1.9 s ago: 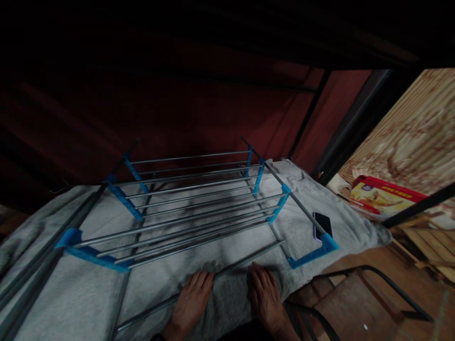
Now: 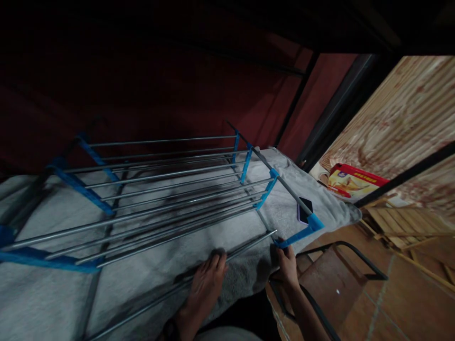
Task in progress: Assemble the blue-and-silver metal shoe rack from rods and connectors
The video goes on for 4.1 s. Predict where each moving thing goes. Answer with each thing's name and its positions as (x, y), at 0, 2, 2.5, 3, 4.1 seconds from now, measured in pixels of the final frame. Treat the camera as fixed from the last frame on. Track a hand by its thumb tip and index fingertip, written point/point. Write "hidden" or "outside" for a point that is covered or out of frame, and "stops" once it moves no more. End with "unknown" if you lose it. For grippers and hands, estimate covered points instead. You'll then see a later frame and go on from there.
silver metal rod: (212, 263) (184, 323) (202, 309) (218, 298) (237, 283)
left hand: (215, 269)/(224, 256) (241, 305)/(240, 284) unknown

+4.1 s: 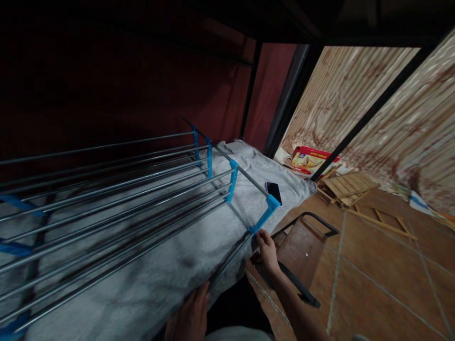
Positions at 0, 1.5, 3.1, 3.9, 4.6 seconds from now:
silver metal rod: (208, 287) (205, 280) (196, 295) outside outside
left hand: (201, 297)/(208, 284) (200, 291)/(208, 276) (201, 291)/(210, 276) outside outside
right hand: (258, 236)/(256, 233) (257, 241)/(256, 235) (198, 292)/(184, 287) (165, 333)/(148, 333) outside

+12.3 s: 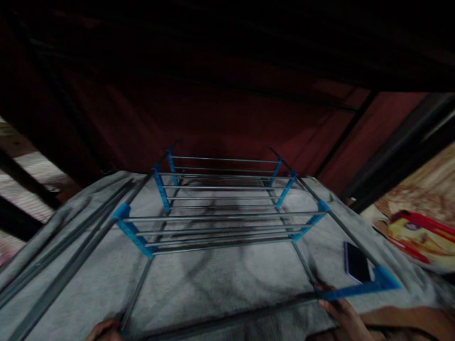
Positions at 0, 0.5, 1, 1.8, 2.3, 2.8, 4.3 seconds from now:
silver metal rod: (235, 316) (235, 316) (233, 315) (232, 317) (233, 323) (230, 327) (228, 327)
right hand: (319, 299)/(318, 293) (329, 300)/(322, 296) (336, 291)/(324, 276) (334, 285)/(317, 277) unknown

